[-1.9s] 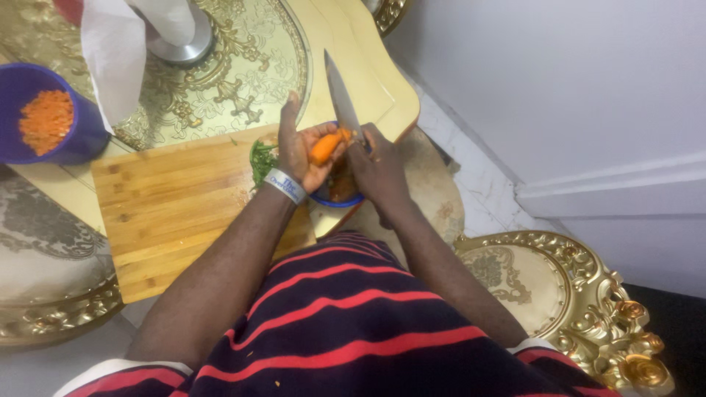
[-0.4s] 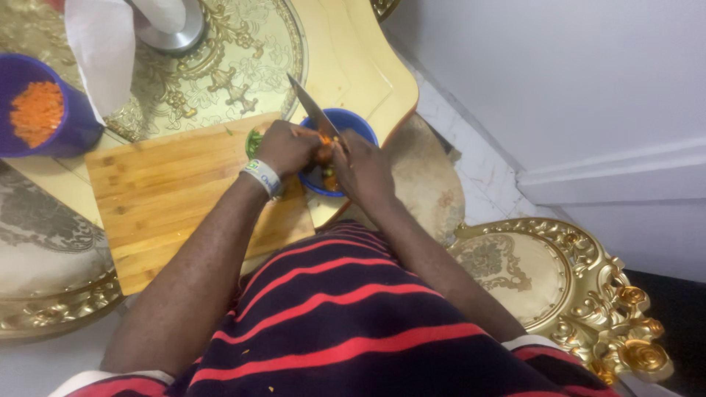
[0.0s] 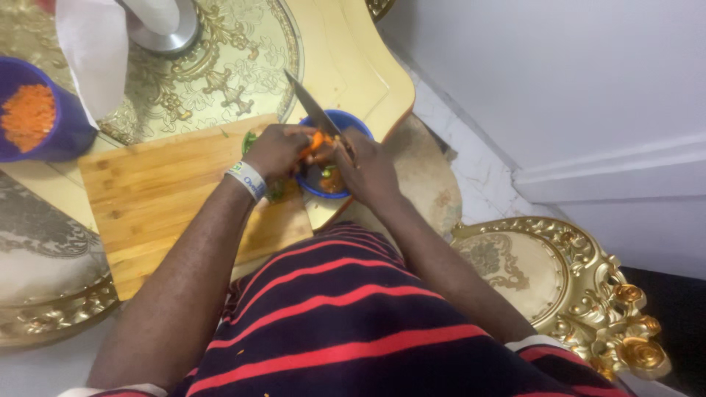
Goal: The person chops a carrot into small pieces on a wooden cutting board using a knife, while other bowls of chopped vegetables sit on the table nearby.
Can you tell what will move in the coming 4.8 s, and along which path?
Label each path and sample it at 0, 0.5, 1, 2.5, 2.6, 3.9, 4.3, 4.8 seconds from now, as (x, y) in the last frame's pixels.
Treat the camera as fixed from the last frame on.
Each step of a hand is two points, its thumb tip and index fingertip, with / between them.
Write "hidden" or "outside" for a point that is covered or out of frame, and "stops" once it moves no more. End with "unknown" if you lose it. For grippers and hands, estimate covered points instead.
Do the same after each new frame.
large steel kitchen knife: (320, 117) (340, 111) (346, 109) (342, 111) (318, 114) (319, 120) (345, 113) (326, 119)
left hand: (308, 138)/(318, 139) (317, 141)/(328, 144) (318, 143)/(311, 137) (303, 147)/(316, 152) (308, 144)/(318, 152) (314, 148)/(319, 162) (302, 151)/(314, 159) (300, 149)/(305, 162)

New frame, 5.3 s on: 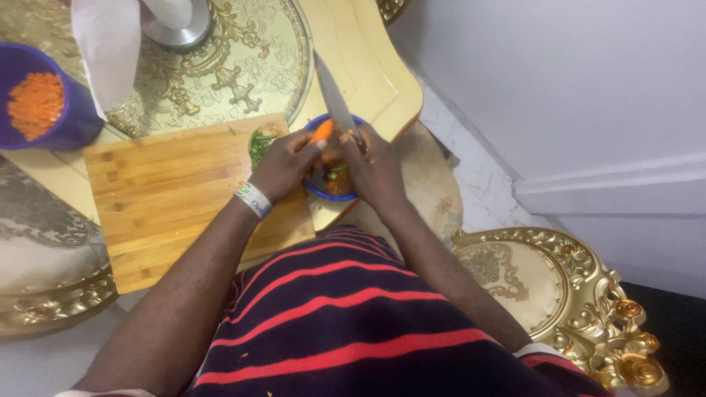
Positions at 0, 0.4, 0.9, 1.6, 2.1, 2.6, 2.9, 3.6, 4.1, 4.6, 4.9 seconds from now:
large steel kitchen knife: (336, 106) (343, 107) (324, 113) (335, 107) (316, 120) (327, 109) (348, 98) (315, 122) (401, 110) (398, 133) (396, 138)
peeled orange carrot: (320, 135) (320, 144) (318, 146) (315, 155) (310, 157) (309, 147) (316, 149) (325, 133) (348, 127) (352, 140) (354, 148)
left hand: (323, 145)/(323, 150) (320, 152)/(321, 157) (313, 142)/(324, 151) (314, 138)/(326, 149) (306, 142)/(319, 149) (308, 123)/(323, 137) (310, 130)/(323, 144) (309, 120)/(323, 117) (345, 129)/(337, 138) (352, 159)/(345, 136) (358, 164)/(343, 150)
right hand: (346, 139)/(350, 139) (354, 134)/(357, 137) (342, 143)/(346, 141) (346, 135)/(351, 136) (333, 151)/(339, 146) (336, 145)/(343, 144) (353, 129)/(358, 133) (330, 152)/(334, 144) (399, 132)/(396, 130) (393, 149)/(394, 143) (390, 150)/(388, 148)

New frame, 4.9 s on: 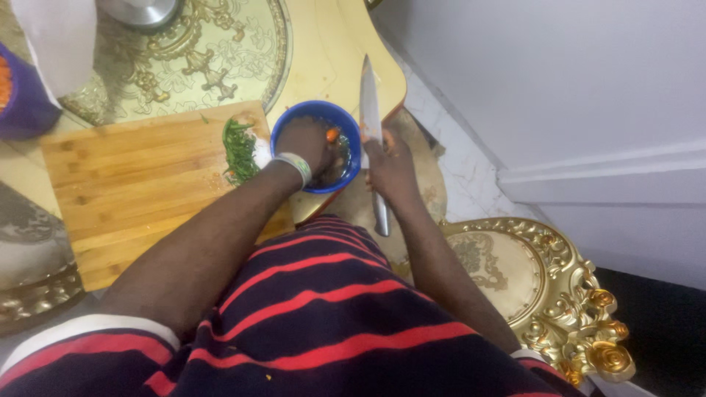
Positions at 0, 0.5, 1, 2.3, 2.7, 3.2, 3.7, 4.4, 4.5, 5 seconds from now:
large steel kitchen knife: (372, 125) (356, 149) (334, 168) (276, 164) (293, 157) (275, 176) (276, 169) (281, 179) (278, 183) (244, 199)
peeled orange carrot: (331, 136) (304, 130) (304, 142) (259, 155) (263, 151) (222, 188) (230, 199) (243, 215) (240, 213) (222, 198)
left hand: (335, 152)/(321, 138) (296, 124)/(298, 129) (304, 152)/(314, 158) (269, 176)/(244, 173) (273, 180)/(247, 168) (234, 169)/(246, 179) (241, 160)/(250, 170) (249, 169)/(260, 179) (244, 188)/(262, 190) (224, 210)/(212, 225)
right hand: (365, 137)/(364, 135) (369, 155)/(366, 159) (335, 149)/(329, 162) (304, 133)/(298, 144) (333, 156)/(333, 149) (313, 123)/(312, 137) (316, 155)/(316, 149) (309, 174)/(293, 138) (321, 164)/(315, 145) (325, 140)/(315, 128)

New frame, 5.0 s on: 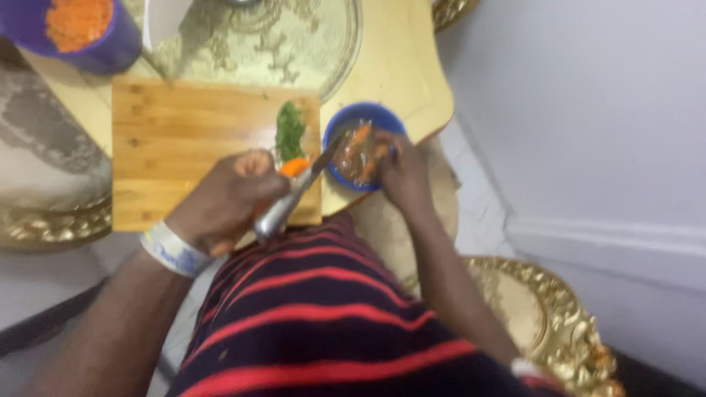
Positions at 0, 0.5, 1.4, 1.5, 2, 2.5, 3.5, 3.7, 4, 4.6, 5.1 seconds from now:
large steel kitchen knife: (310, 176) (339, 184) (321, 162) (308, 163) (246, 159) (225, 155) (235, 161) (234, 160) (241, 154) stops
peeled orange carrot: (291, 169) (315, 196) (238, 161) (217, 146) (224, 144) (211, 143) (231, 150) (223, 141) (220, 146) (226, 148) (228, 147)
left hand: (290, 180)/(273, 191) (324, 223)/(299, 206) (249, 171)/(226, 156) (236, 156)/(213, 149) (222, 153)/(219, 150) (206, 154)/(208, 157) (227, 159)/(225, 136) (222, 157)/(221, 132) (233, 169)/(215, 141) (230, 170)/(224, 155) (227, 160)/(226, 158)
right hand: (385, 149)/(378, 135) (379, 136)/(369, 148) (313, 175)/(318, 175) (303, 173)/(312, 180) (249, 178)/(266, 172) (228, 178)/(245, 173) (231, 186)/(249, 188) (230, 187)/(249, 185) (241, 183)/(260, 183) (232, 186)/(251, 184) (236, 185)/(252, 183)

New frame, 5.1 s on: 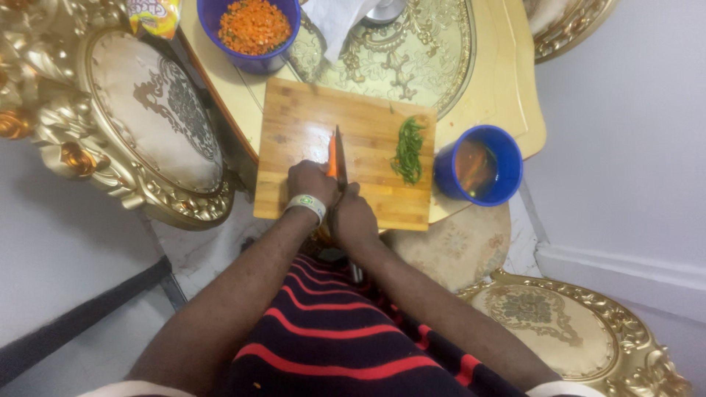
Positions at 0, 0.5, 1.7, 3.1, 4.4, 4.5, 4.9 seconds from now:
large steel kitchen knife: (342, 168) (344, 163) (343, 186) (343, 170) (360, 173) (356, 179) (353, 175)
peeled orange carrot: (332, 159) (337, 158) (330, 156) (333, 149) (320, 165) (322, 176) (326, 162)
left hand: (331, 171)/(327, 169) (335, 174)/(333, 167) (330, 165)/(326, 149) (327, 158)/(327, 162) (316, 176)/(320, 169) (315, 180)/(309, 177) (325, 153)/(317, 158)
right hand: (338, 196)/(350, 195) (335, 192)/(349, 193) (350, 224)/(360, 219) (336, 202)/(351, 197) (352, 205)/(372, 197) (351, 204)/(375, 188) (355, 197)/(369, 190)

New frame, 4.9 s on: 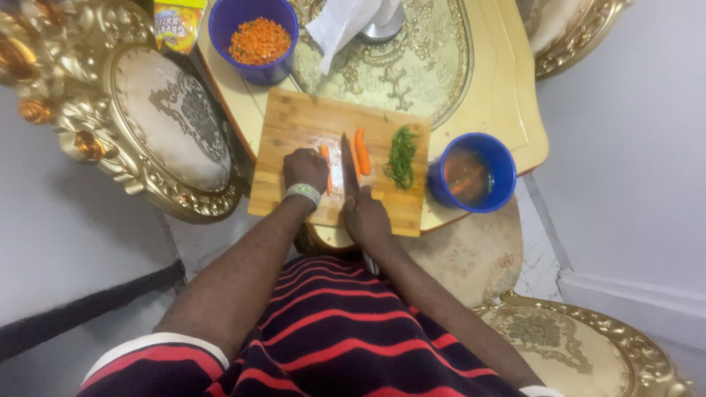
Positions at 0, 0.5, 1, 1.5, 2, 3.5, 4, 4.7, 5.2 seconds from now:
large steel kitchen knife: (350, 176) (338, 166) (333, 156) (340, 199) (347, 195) (331, 162) (337, 188) (358, 222) (371, 199)
peeled orange carrot: (327, 165) (325, 164) (323, 154) (326, 161) (333, 158) (325, 171) (327, 174) (332, 182) (328, 167)
left hand: (325, 157)/(318, 161) (319, 158)/(321, 145) (320, 157)/(321, 153) (324, 156)/(323, 153) (324, 148)/(317, 145) (325, 181)/(327, 170) (325, 182)/(329, 175) (322, 186)/(328, 174) (320, 185)/(316, 183)
right hand: (351, 198)/(366, 192) (340, 185)/(352, 188) (333, 182)/(340, 178) (345, 227)/(359, 226) (352, 221)/(361, 220) (330, 194)/(343, 183) (332, 220)/(351, 208) (364, 251)/(379, 245) (379, 228)/(385, 204)

